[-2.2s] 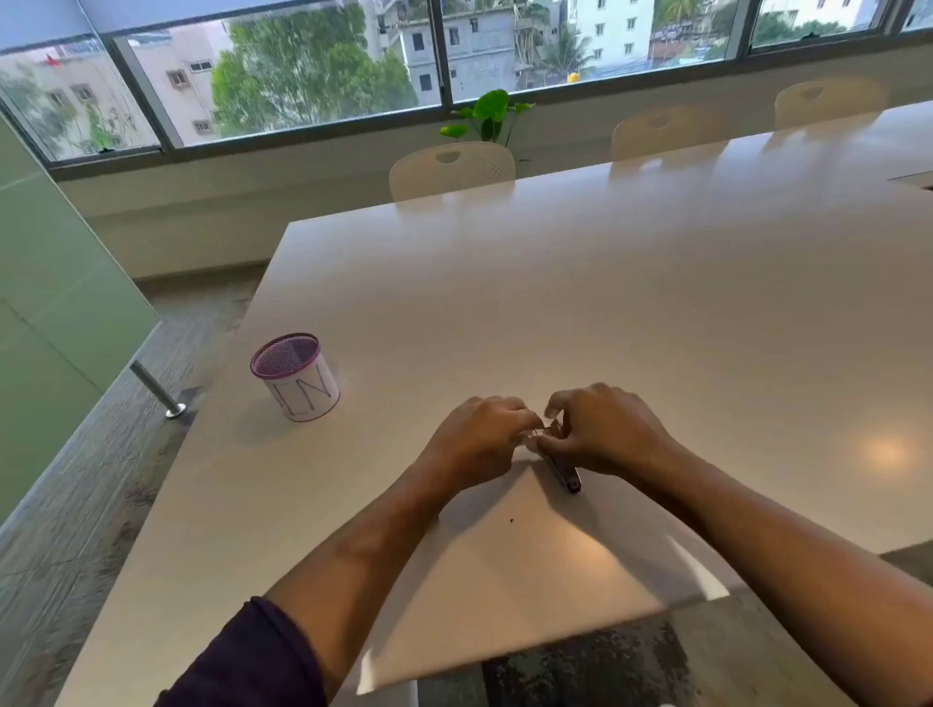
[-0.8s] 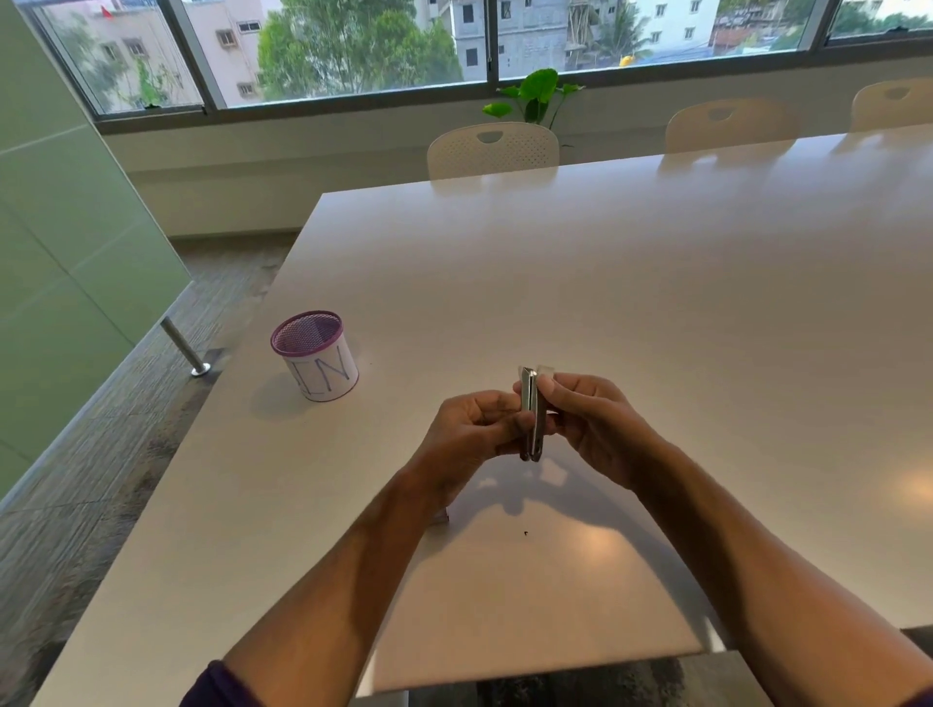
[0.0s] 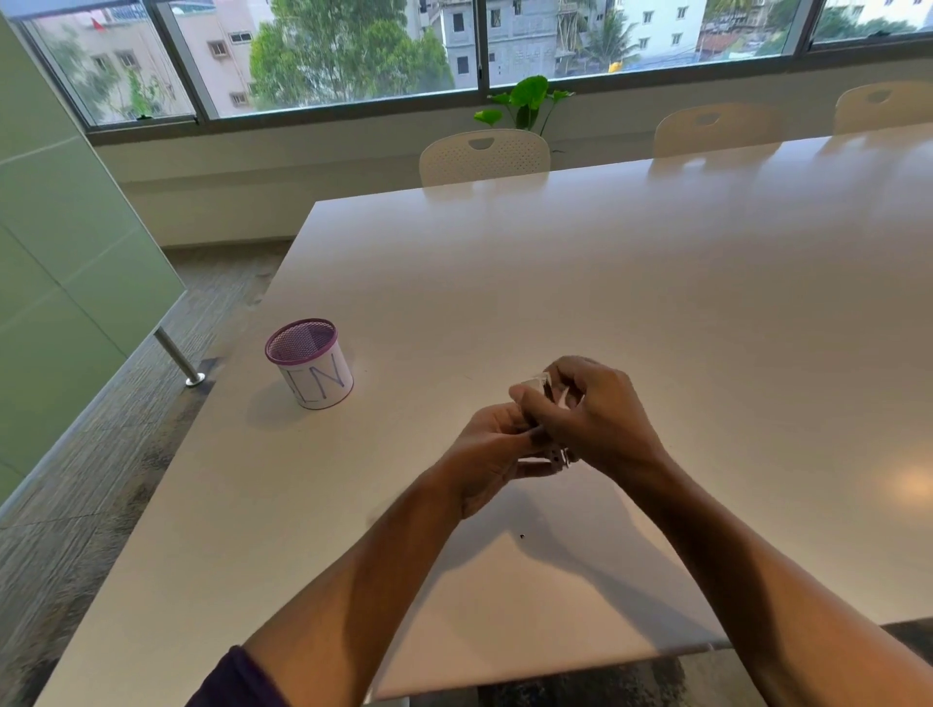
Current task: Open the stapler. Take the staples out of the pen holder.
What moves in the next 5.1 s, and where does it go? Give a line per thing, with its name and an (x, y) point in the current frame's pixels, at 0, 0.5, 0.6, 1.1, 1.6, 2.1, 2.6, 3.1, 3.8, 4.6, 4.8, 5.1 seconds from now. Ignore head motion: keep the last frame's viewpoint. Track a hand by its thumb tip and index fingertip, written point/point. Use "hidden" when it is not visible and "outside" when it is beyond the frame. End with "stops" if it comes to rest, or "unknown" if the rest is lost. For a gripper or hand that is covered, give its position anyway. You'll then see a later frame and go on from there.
small metal stapler: (555, 423) (542, 392) (546, 389) (546, 424) (537, 425) (527, 384) (550, 412) (544, 420) (524, 430) (531, 445) (533, 444) (540, 425)
left hand: (555, 429)/(566, 430) (555, 415)/(520, 417) (553, 420)/(527, 418) (547, 414)/(535, 404) (524, 400)/(512, 396) (470, 380)/(464, 367) (516, 430)/(565, 385) (524, 432)/(557, 403) (502, 440)/(510, 415) (523, 460)/(538, 442) (524, 465)/(535, 443) (525, 442)/(547, 386)
right hand: (518, 384)/(548, 402) (521, 376)/(561, 422) (525, 377)/(554, 418) (537, 379)/(546, 403) (532, 382)/(529, 397) (603, 375)/(580, 365) (584, 414)/(564, 397) (573, 414)/(553, 407) (557, 379)/(549, 366) (537, 385)/(530, 380) (550, 386)/(542, 382) (573, 381)/(565, 379)

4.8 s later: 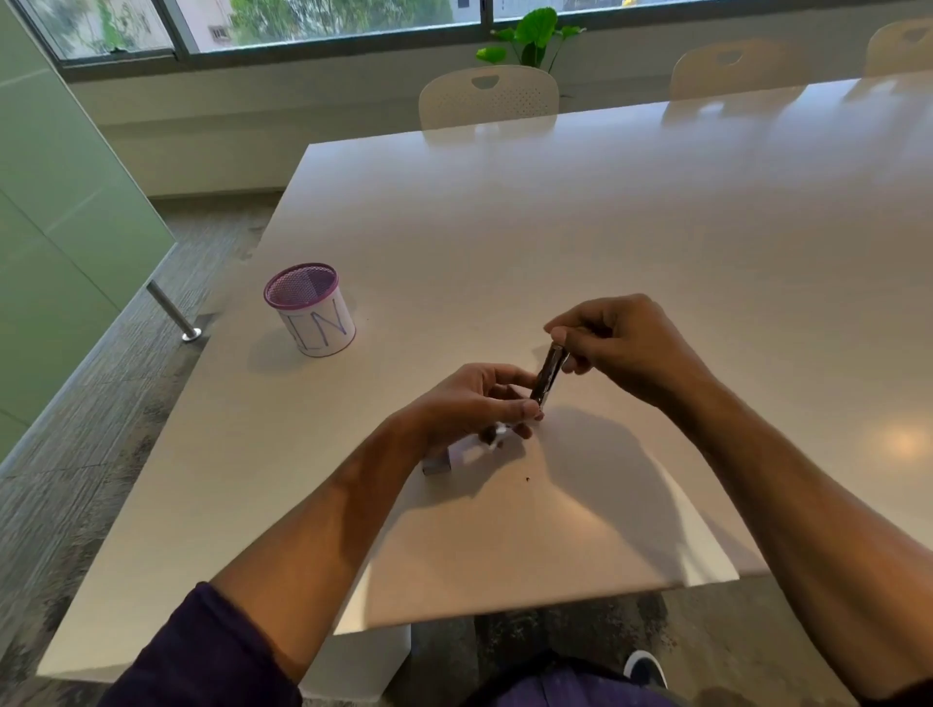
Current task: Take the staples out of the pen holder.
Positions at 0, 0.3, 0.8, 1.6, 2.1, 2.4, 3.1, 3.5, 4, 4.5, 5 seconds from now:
small metal stapler: (541, 391) (546, 370) (551, 354) (555, 344) (551, 345) (549, 343) (548, 345) (515, 384) (526, 407) (534, 382) (537, 396)
left hand: (531, 410)/(542, 390) (533, 388)/(557, 332) (535, 371)/(576, 320) (542, 358)/(562, 317) (558, 350)/(573, 302) (554, 351)/(567, 303) (551, 368)/(535, 328) (517, 379)/(542, 374) (524, 414)/(540, 398) (520, 392)/(541, 365) (516, 401)/(524, 394)
right hand: (560, 331)/(552, 328) (584, 327)/(576, 325) (585, 314)/(578, 314) (589, 296)/(586, 276) (588, 291)/(587, 271) (585, 294)/(588, 264) (595, 295)/(596, 269) (587, 326)/(574, 312) (563, 430)/(542, 401) (572, 376)/(547, 363) (571, 382)/(563, 374)

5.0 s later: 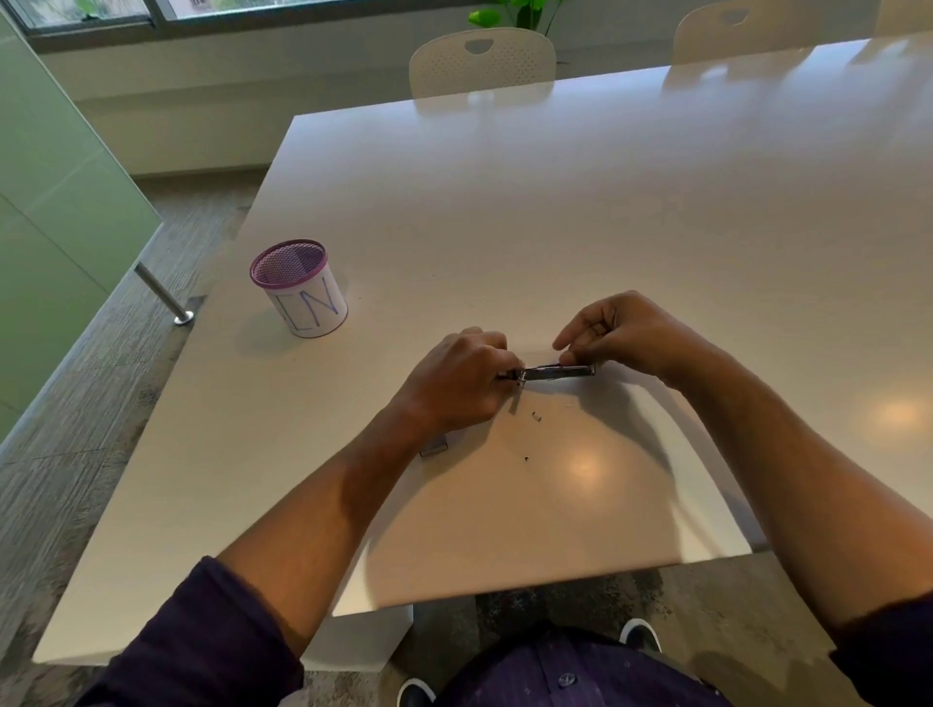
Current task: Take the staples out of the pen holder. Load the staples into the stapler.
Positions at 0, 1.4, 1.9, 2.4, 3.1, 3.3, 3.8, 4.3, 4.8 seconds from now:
small metal stapler: (536, 373) (486, 384) stops
small staple box: (434, 445) (434, 445) (434, 445) (434, 445) (434, 445) (434, 445) (434, 445) (434, 445) (446, 428)
loose bent staples: (536, 417) hidden hidden (486, 327) (285, 245) hidden hidden hidden hidden
left hand: (514, 378)/(522, 371) (538, 410)/(554, 415) (533, 411)/(552, 417) (473, 335)/(486, 326) (281, 245)/(271, 235) (277, 251)/(270, 246) (320, 253)/(310, 259) (457, 426)/(404, 403) (463, 444)/(456, 400)
right hand: (570, 359)/(562, 350) (563, 391)/(558, 403) (565, 400)/(565, 399) (489, 315)/(499, 311) (297, 232)/(288, 233) (292, 233)/(279, 231) (329, 238)/(318, 244) (413, 340)/(405, 346) (453, 391)/(450, 379)

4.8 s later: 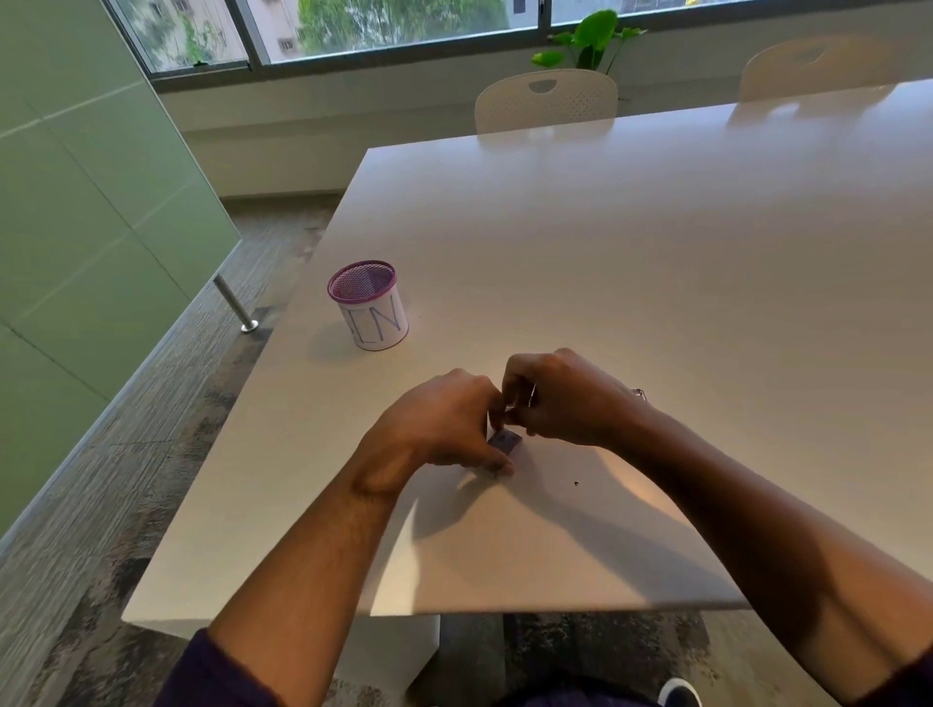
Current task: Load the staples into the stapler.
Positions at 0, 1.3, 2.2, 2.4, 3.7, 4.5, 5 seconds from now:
left hand: (514, 463)/(508, 420) (484, 459)/(498, 431) stops
right hand: (508, 411)/(505, 399) (545, 453)/(537, 446) (520, 446)/(516, 438) (530, 445)/(530, 432) (520, 437)/(518, 435) (528, 438)/(519, 433) (510, 437)/(512, 430)

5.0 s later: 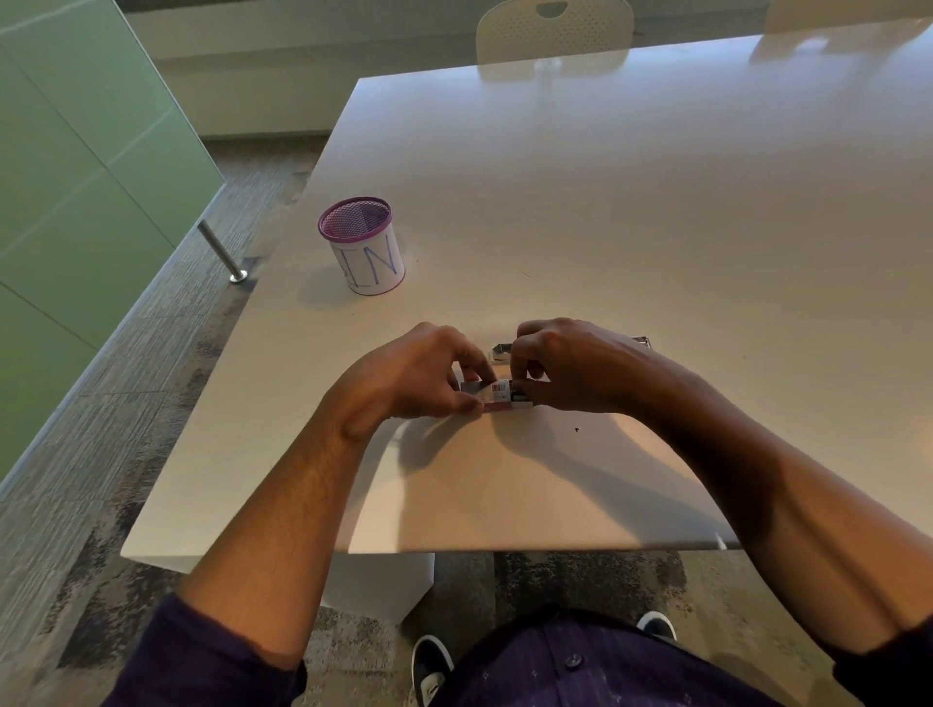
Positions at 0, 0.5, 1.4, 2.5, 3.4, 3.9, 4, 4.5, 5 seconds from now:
left hand: (482, 405)/(498, 377) (484, 405)/(499, 378) (481, 404)/(497, 375) (480, 405)/(496, 376) (486, 408)/(514, 371) stops
right hand: (511, 382)/(512, 376) (534, 371)/(532, 358) (534, 396)/(525, 388) (527, 395)/(509, 388) (522, 400)/(516, 390) (530, 398)/(517, 391) (529, 399)/(515, 393) (519, 398)/(509, 389) (522, 397)/(515, 383)

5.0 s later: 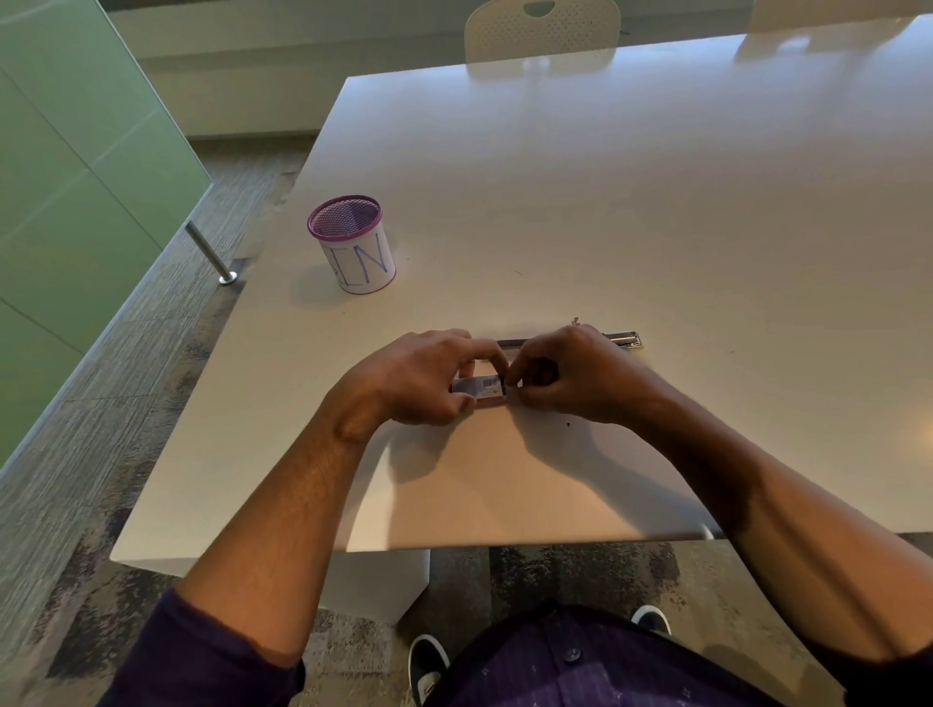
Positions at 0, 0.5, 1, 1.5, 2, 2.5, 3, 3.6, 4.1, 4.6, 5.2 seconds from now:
small staple box: (480, 389) (484, 389) (482, 389) (483, 390) (481, 389) (479, 387) (483, 387) (480, 386) (477, 389) (454, 393) (391, 417)
left hand: (478, 405)/(508, 367) (481, 403)/(511, 361) (480, 407)/(506, 359) (478, 406)/(501, 359) (478, 405)/(500, 360) (478, 405)/(502, 361) (480, 404)/(497, 362) (478, 404)/(484, 360) (469, 403)/(463, 373) (456, 414)/(471, 359) (411, 450)/(398, 396)
right hand: (514, 394)/(507, 380) (526, 389)/(520, 376) (518, 382)/(515, 378) (513, 383)/(515, 379) (508, 385)/(514, 379) (507, 382)/(509, 378) (512, 381)/(516, 359) (508, 384)/(508, 368) (502, 386)/(495, 373) (488, 390)/(478, 373) (492, 354)/(492, 346)

